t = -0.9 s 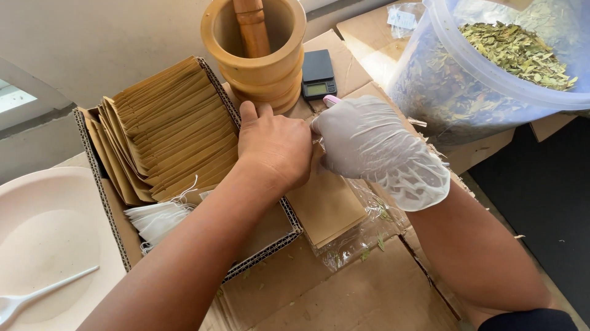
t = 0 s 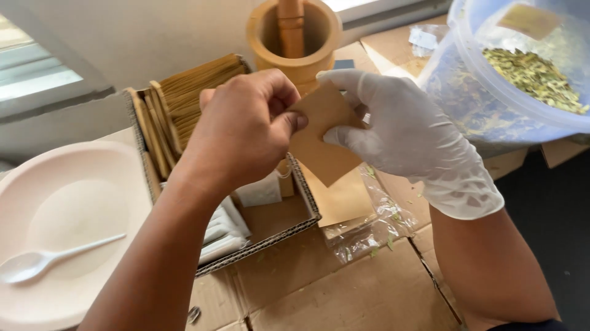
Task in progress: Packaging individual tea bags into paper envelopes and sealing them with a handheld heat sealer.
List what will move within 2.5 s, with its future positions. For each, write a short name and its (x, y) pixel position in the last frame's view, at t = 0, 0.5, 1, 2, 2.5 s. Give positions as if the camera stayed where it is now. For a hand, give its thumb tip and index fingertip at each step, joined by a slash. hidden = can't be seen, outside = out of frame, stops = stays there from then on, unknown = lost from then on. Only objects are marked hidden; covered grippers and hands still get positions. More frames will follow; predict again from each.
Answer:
brown paper envelope: (324, 134) (219, 154) (227, 180) (194, 170) (207, 157)
left hand: (305, 118)/(300, 120) (181, 187)/(146, 157) (227, 206)/(212, 131) (238, 203)/(179, 127) (247, 196)/(187, 115)
right hand: (330, 134)/(320, 82) (267, 159)/(241, 120) (231, 168)/(201, 129) (232, 145)/(225, 100) (239, 150)/(217, 109)

